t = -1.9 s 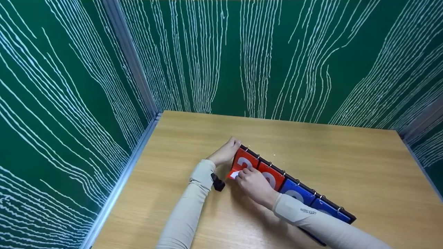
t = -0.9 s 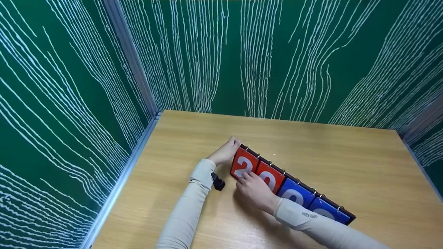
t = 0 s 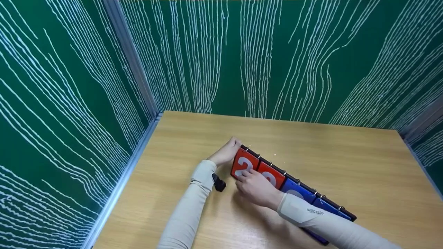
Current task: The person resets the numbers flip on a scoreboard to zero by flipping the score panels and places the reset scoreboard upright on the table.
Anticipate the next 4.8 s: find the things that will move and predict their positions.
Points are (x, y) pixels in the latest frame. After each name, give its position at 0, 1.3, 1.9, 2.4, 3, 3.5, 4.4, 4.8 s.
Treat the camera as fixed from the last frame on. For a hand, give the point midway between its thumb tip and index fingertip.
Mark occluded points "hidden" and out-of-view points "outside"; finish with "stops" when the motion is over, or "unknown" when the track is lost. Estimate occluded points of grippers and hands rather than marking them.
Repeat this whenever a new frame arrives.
right hand: (247, 186) (250, 140) (261, 141) (260, 151) (259, 157) (260, 161) (264, 164) (264, 163)

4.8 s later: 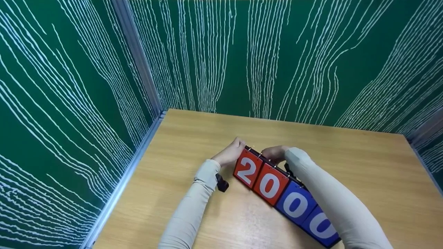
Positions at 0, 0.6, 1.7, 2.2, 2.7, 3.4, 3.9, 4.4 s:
red flip card with white 1 and 2: hidden hidden hidden (260, 149) (265, 144) (265, 139) (266, 135) (264, 134)
right hand: (267, 164) (269, 165) (269, 160) (275, 148) (280, 133) (275, 127) (278, 120) (278, 119)

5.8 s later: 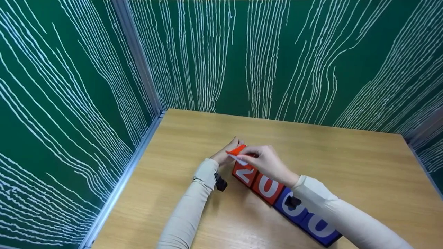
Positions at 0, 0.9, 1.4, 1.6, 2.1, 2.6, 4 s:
red flip card with white 1 and 2: (237, 153) (243, 164) (245, 165) (246, 165) stops
right hand: (245, 157) (243, 180) (247, 180) (249, 180) (248, 182) (248, 182) (250, 162)

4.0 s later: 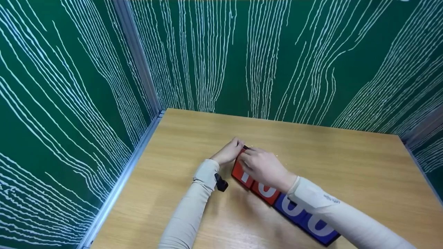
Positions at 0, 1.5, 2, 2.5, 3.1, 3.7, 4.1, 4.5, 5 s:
red flip card with white 0 and 1: hidden hidden hidden hidden hidden (258, 148) (259, 147) (262, 142) (265, 137)
right hand: (250, 162) (260, 129) (258, 145) (259, 153) (260, 156) (261, 144) (267, 141) (277, 131) (282, 120)

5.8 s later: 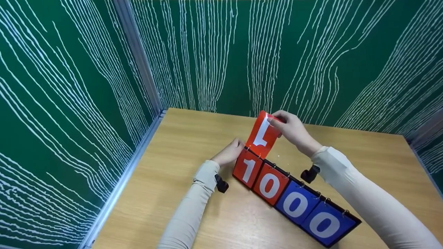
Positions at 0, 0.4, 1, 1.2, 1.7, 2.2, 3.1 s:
red flip card with white 0 and 1: (264, 134) (259, 135) (241, 149) (236, 156) (240, 163) (242, 166) (246, 166)
right hand: (277, 118) (270, 121) (249, 149) (243, 160) (244, 177) (245, 181) (250, 180)

